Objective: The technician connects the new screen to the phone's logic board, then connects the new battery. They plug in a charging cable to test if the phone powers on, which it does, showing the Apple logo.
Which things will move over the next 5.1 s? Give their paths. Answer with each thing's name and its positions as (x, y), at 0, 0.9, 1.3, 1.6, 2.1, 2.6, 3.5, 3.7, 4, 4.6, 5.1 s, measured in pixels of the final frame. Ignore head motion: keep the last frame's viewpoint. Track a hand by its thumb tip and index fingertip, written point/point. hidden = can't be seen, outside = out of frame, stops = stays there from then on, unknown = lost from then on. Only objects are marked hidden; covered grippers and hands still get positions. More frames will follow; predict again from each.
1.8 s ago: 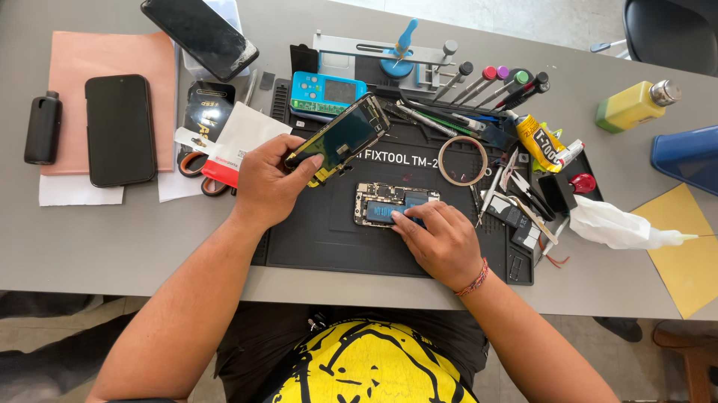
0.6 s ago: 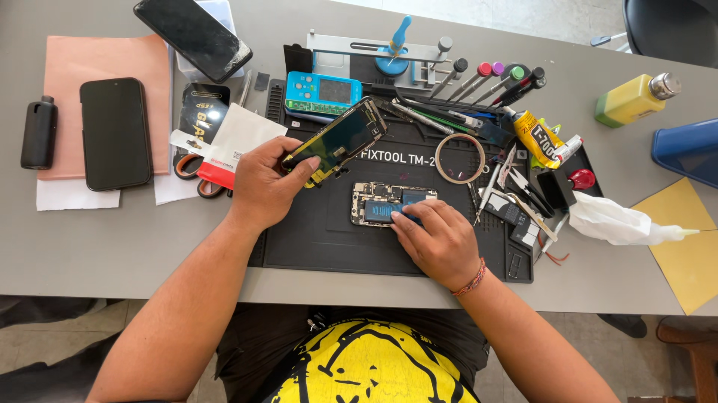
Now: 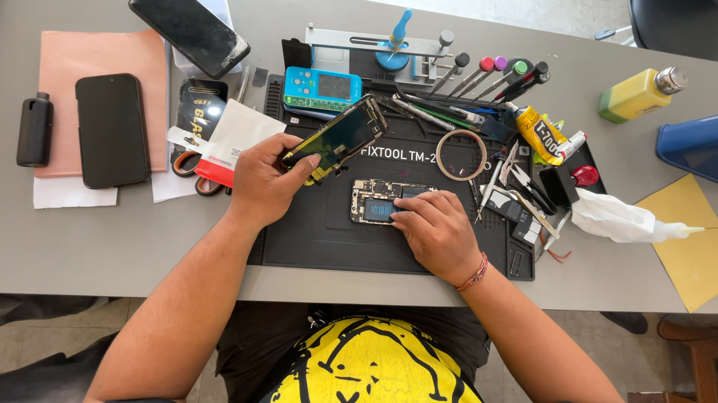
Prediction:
black replacement phone screen: (335, 138) (336, 140) (335, 140) (341, 144) (404, 179) (407, 168) (400, 180) stops
left hand: (315, 163)/(311, 159) (315, 164)/(311, 160) (315, 164)/(311, 160) (319, 167)/(316, 162) (381, 180)/(386, 174) (378, 174)/(383, 164) (377, 185)/(382, 173) stops
right hand: (396, 226)/(395, 221) (389, 227)/(388, 220) (389, 229)/(389, 219) (405, 217)/(402, 212) (437, 194)/(451, 177) (443, 182)/(464, 166) (423, 215)/(405, 223) (419, 215)/(405, 224) (415, 216)/(408, 227) (414, 216)/(403, 224) (409, 215)/(402, 226)

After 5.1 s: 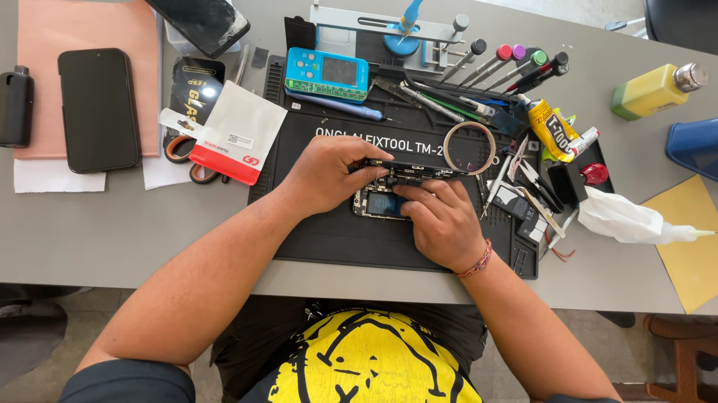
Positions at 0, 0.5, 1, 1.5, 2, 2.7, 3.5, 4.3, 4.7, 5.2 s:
right hand: (415, 210)/(407, 221) (414, 206)/(401, 218) (413, 206)/(399, 217) (408, 206)/(395, 215) (421, 204)/(403, 213) (413, 204)/(400, 216) (409, 205)/(399, 215) (407, 209)/(397, 216) (406, 210)/(388, 213) (405, 212)/(381, 207)

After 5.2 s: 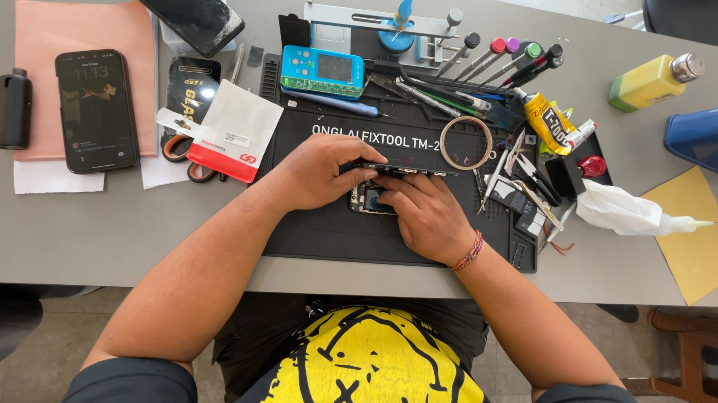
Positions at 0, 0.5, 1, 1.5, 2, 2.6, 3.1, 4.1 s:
right hand: (402, 207)/(379, 202) (393, 210)/(381, 208) (395, 213)/(381, 206) (397, 209)/(382, 203) (392, 210)/(381, 206) (396, 216)/(382, 208) (392, 213)/(386, 209) (424, 204)/(405, 207)

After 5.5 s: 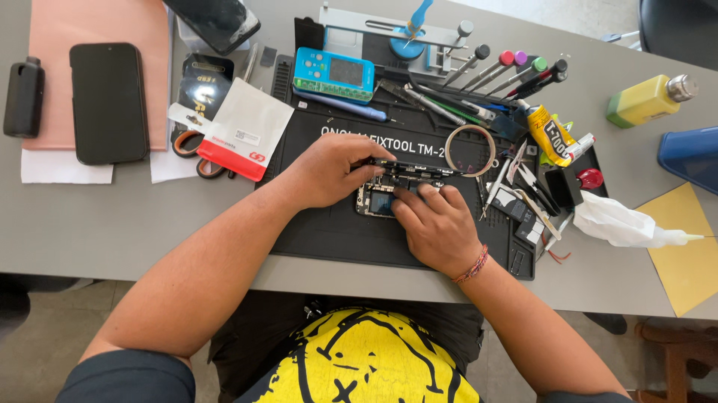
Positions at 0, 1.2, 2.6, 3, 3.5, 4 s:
left hand: (382, 173)/(391, 165) (382, 175)/(390, 164) (382, 176)/(391, 164) (381, 174)/(389, 163) (381, 171)/(390, 160) (372, 166)/(381, 152)
right hand: (411, 216)/(395, 211) (424, 217)/(429, 212) (421, 214)/(406, 214) (429, 210)/(409, 209) (431, 219)/(419, 222) (463, 181)/(470, 161)

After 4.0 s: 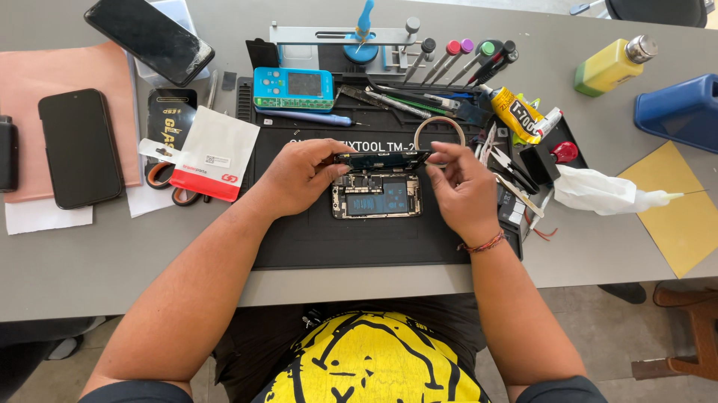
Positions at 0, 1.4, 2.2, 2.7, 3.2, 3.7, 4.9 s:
black replacement phone screen: (380, 161) (379, 161) (380, 162) (382, 165) (377, 186) (377, 194) (380, 193)
left hand: (341, 171)/(349, 157) (342, 172)/(348, 157) (346, 170)/(352, 160) (351, 172)/(356, 165) (358, 216)/(360, 175) (353, 231)/(366, 166) (346, 225)/(367, 153)
right hand: (433, 173)/(436, 153) (430, 167)/(430, 159) (554, 154)/(549, 148) (423, 179)/(428, 158) (426, 205)/(422, 198) (418, 219)/(419, 208) (413, 222)/(433, 219)

